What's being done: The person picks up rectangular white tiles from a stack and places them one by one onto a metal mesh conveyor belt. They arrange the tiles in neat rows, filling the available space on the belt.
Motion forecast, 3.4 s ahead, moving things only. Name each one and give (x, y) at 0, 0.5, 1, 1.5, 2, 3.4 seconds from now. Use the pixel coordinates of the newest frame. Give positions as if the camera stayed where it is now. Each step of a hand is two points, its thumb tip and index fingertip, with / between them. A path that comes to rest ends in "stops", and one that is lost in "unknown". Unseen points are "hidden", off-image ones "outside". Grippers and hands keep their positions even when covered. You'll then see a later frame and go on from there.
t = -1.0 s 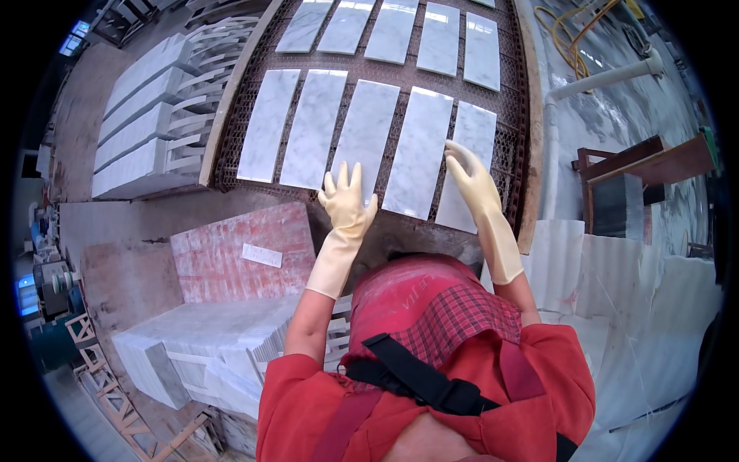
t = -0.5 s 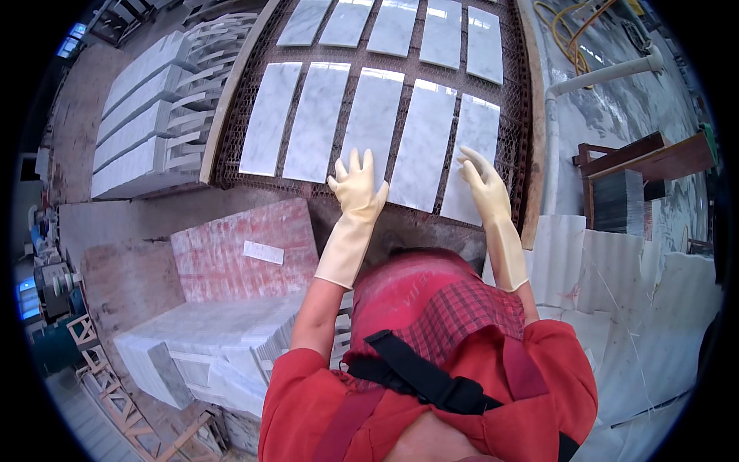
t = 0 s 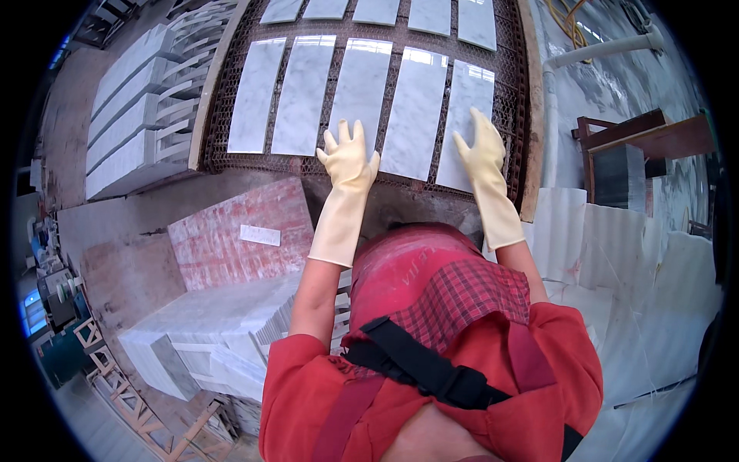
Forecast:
white marble tile: (466, 125) (467, 121) (466, 119) (467, 118) (469, 114) (476, 100)
left hand: (375, 154)/(358, 123) (433, 159)/(416, 125) (434, 157)/(421, 123) (427, 156)/(418, 127) (340, 225)/(330, 209) (281, 306)/(265, 301)
right hand: (455, 132)/(474, 109) (445, 109)/(477, 83) (448, 106)/(471, 80) (448, 102)/(469, 76) (447, 100)/(469, 73) (447, 143)/(463, 116)

